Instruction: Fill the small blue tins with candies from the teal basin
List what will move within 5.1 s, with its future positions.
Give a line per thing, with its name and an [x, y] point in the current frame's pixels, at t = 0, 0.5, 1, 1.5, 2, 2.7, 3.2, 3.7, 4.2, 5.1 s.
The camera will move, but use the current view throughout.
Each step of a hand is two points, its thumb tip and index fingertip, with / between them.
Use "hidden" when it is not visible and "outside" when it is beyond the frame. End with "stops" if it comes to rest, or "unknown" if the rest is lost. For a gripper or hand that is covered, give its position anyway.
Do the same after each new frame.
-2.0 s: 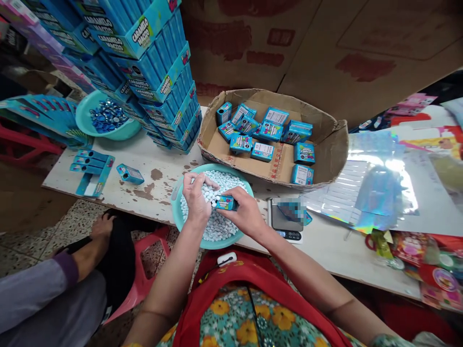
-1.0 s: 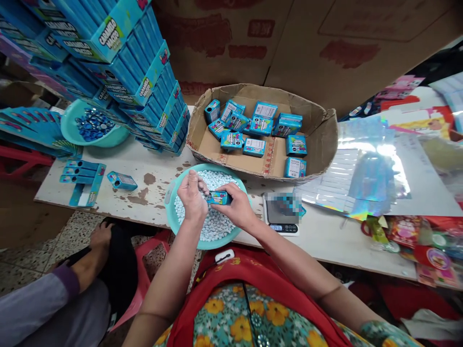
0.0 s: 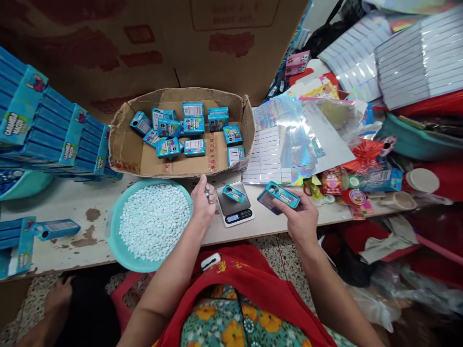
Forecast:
small blue candy tin: [279, 198] [290, 207] [288, 206] [284, 201] [283, 206] [236, 195] stops
small blue candy tin: [233, 195] [233, 195] [233, 195] [233, 195] [233, 195] [202, 203] [176, 212] [174, 216] [174, 215] [155, 213]
left hand: [203, 174]/[205, 189] [226, 169]/[229, 181] [221, 168]/[222, 181] [162, 200]/[165, 206] [220, 196]/[223, 186] [200, 209]/[191, 196] [131, 205]/[148, 203] [135, 209]/[142, 206] [142, 211]/[146, 204] [131, 219]/[129, 202]
right hand: [275, 201]/[283, 191] [293, 207]/[300, 200] [291, 207]/[297, 200] [286, 203]/[293, 196] [285, 208]/[292, 201] [223, 206]/[234, 184] [164, 224]/[169, 209] [157, 221]/[166, 211] [161, 219]/[167, 208] [148, 211]/[153, 206]

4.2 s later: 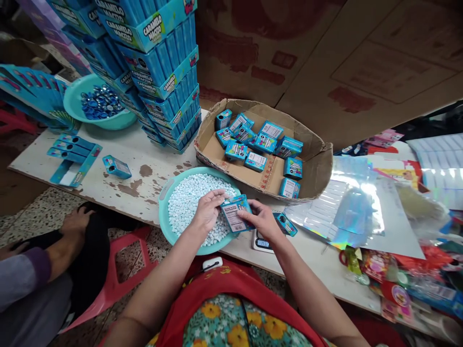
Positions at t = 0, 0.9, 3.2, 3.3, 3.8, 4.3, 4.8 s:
small blue candy tin: [237, 213] [230, 203] hidden [154, 166] [159, 167] stops
small blue candy tin: [237, 150] [237, 150] [231, 147] [231, 150] [338, 188] [325, 224] [315, 252]
right hand: [240, 213]/[239, 205] [238, 201]/[230, 196] [225, 156]/[233, 137] [227, 160]/[233, 140] [321, 193]/[342, 178] unknown

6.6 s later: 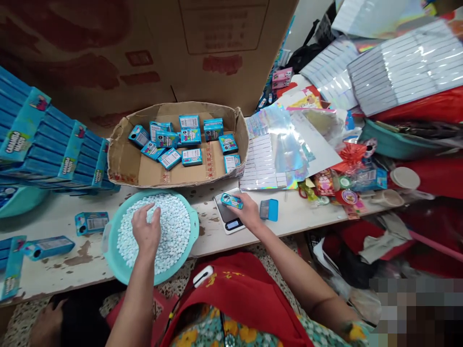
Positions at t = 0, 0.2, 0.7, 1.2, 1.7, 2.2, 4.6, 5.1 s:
small blue candy tin: [231, 201] [235, 202] [235, 202] [235, 202] [146, 210] [84, 252] hidden hidden
small blue candy tin: [269, 209] [269, 209] [269, 209] [269, 209] [248, 208] [224, 207] hidden hidden
left hand: [157, 209]/[154, 205] [164, 205]/[164, 201] [181, 201]/[182, 199] [225, 200]/[223, 189] [146, 214]/[132, 205] [90, 246]/[73, 254] unknown
right hand: [229, 205]/[232, 195] [249, 205]/[258, 190] [273, 208]/[285, 198] [282, 210]/[291, 201] unknown

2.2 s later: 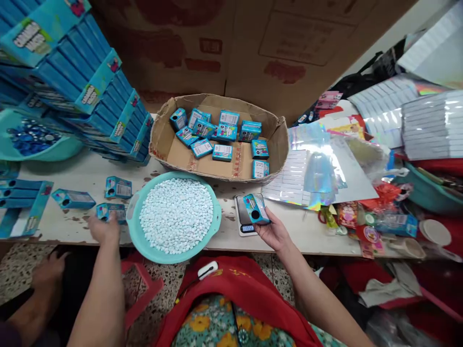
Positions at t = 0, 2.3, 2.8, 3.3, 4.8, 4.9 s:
small blue candy tin: [255, 208] hidden hidden [185, 227] [181, 209] [184, 206]

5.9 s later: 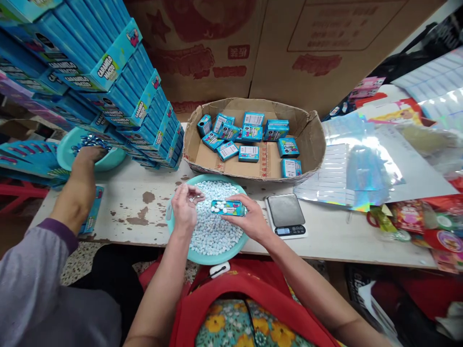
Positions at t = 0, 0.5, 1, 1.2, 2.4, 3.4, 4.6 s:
small blue candy tin: [227, 207] [233, 205] [223, 208] [220, 205] [223, 206] [225, 204] [293, 205]
left hand: [189, 185]/[198, 190] [219, 199]/[217, 195] [198, 187]/[198, 189] [195, 183]/[196, 186] [201, 178]/[205, 188] [210, 177]/[211, 185] [228, 172]/[225, 166]
right hand: [220, 216]/[224, 202] [228, 213]/[232, 201] [218, 216]/[219, 204] [213, 215]/[216, 202] [217, 213]/[219, 200] [221, 212]/[224, 199] [295, 207]/[301, 200]

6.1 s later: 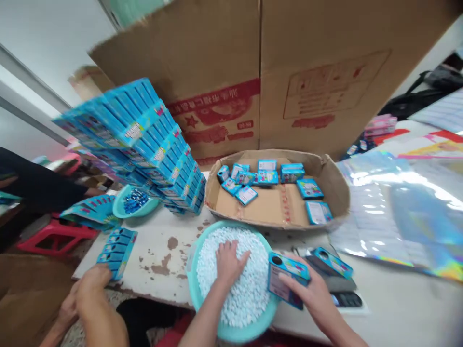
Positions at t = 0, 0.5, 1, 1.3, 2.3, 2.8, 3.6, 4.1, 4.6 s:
small blue candy tin: [289, 278] [259, 282] [242, 266] [239, 263] [239, 255] [246, 263] [258, 267] [241, 262] [244, 258]
left hand: [245, 251]/[239, 243] [235, 243]/[232, 247] [217, 239]/[220, 245] [218, 238]/[219, 245] [217, 232]/[221, 234] [217, 230]/[222, 229] [223, 238]/[227, 244] [217, 234]/[218, 238] [221, 231]/[222, 239]
right hand: [279, 273]/[281, 259] [254, 297]/[261, 277] [236, 277]/[238, 263] [233, 274]/[235, 258] [233, 265]/[235, 251] [243, 275]/[245, 257] [254, 277]/[257, 263] [237, 272]/[239, 258] [239, 267]/[240, 255]

